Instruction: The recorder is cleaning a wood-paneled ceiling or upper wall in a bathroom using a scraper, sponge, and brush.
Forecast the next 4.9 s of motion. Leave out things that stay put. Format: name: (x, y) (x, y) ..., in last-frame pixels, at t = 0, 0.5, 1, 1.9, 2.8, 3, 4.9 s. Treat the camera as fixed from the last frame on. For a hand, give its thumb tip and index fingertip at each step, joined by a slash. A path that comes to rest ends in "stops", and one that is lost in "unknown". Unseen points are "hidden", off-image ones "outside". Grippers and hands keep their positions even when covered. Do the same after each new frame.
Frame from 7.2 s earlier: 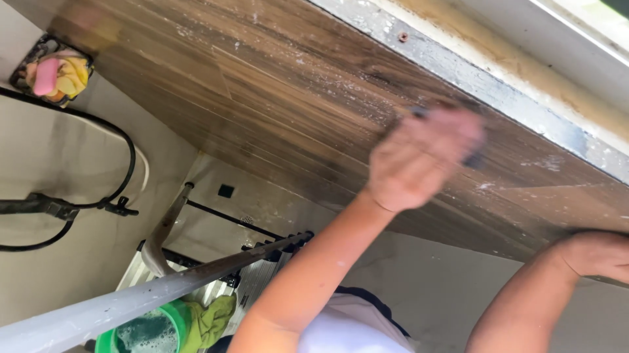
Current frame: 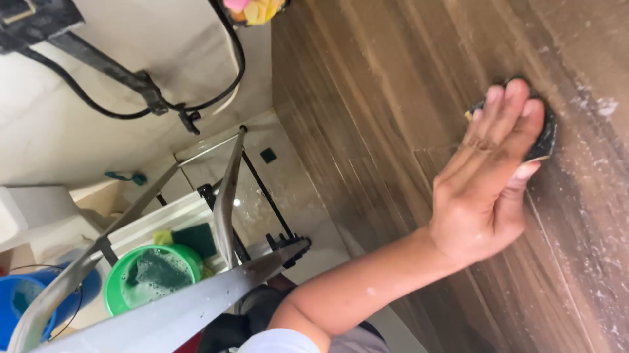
dark gray sandpaper piece: (526, 126) (463, 104) (506, 277) (465, 97) (523, 150) (493, 84) (416, 340)
left hand: (506, 171)/(514, 131) (465, 151)/(474, 128) (497, 274)/(522, 265) (471, 135)/(471, 96) (521, 158)/(537, 114) (538, 146)/(561, 102) (403, 351)/(417, 340)

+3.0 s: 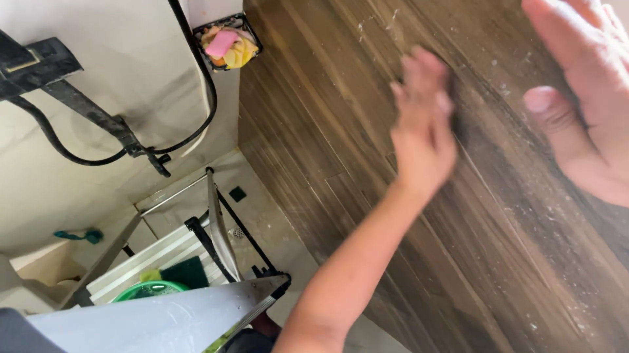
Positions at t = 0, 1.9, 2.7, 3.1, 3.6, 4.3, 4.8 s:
dark gray sandpaper piece: (434, 80) (402, 305) outside (15, 273) (59, 274) (79, 256) (79, 256)
green scouring pad: hidden hidden hidden (178, 328) (327, 213) (466, 106) (436, 31)
left hand: (473, 123)/(483, 87) (391, 318)/(402, 307) (92, 216)/(93, 212) (128, 219)/(126, 214) (126, 222)/(126, 223) (102, 249)/(81, 247) (286, 223)/(289, 208)
right hand: (527, 86)/outside outside (181, 266)/(161, 239) (190, 333)/(167, 311) unknown

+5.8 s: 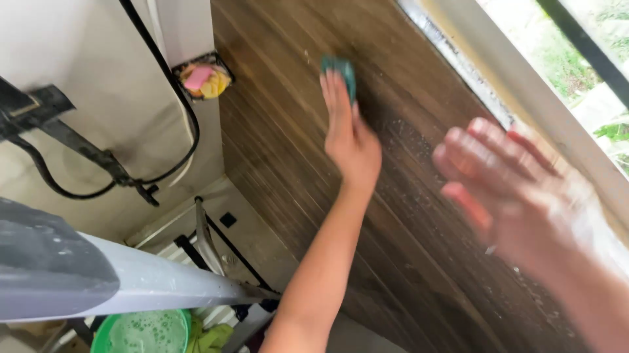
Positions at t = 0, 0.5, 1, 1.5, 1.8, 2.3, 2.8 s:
green scouring pad: (339, 76) (350, 30) (492, 182) (473, 114) (412, 38) (471, 123) (442, 147)
left hand: (351, 104)/(334, 73) (390, 88)/(384, 69) (482, 188)/(497, 187) (452, 131)/(464, 122) (424, 88)/(420, 75) (449, 133)/(453, 120) (436, 133)/(439, 130)
right hand: (449, 184)/(440, 157) (506, 91)/(488, 36) (516, 103)/(474, 56) (538, 108)/(491, 60) (526, 122)/(497, 64) (508, 99)/(501, 38) (467, 139)/(449, 86)

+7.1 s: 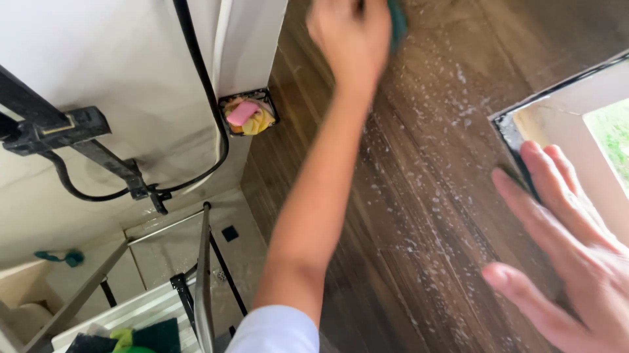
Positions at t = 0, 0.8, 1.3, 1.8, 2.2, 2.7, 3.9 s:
green scouring pad: hidden (354, 20) outside (310, 3) (370, 21) (360, 8) (380, 123)
right hand: (483, 269)/(499, 182) (415, 148)/(402, 118) (400, 146)/(393, 119) (397, 145)/(400, 112) (410, 127)/(402, 106) (474, 136)/(473, 74) (515, 165)/(541, 63)

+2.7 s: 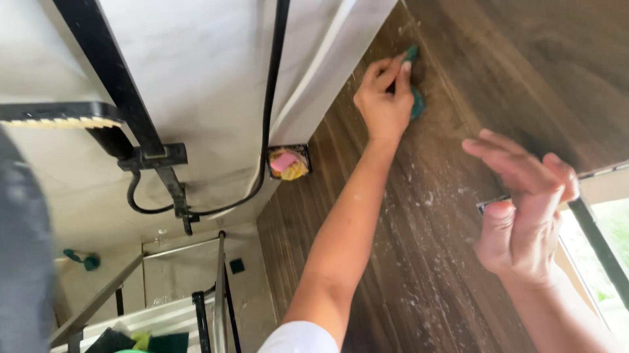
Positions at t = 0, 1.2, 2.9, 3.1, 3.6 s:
green scouring pad: (414, 84) (415, 171) hidden (399, 134) (378, 133)
left hand: (406, 83)/(411, 83) (406, 168)/(409, 175) unknown
right hand: (502, 203)/(503, 160) (526, 226)/(549, 161) (479, 200)/(508, 142) (477, 194)/(512, 140) (473, 196)/(519, 141)

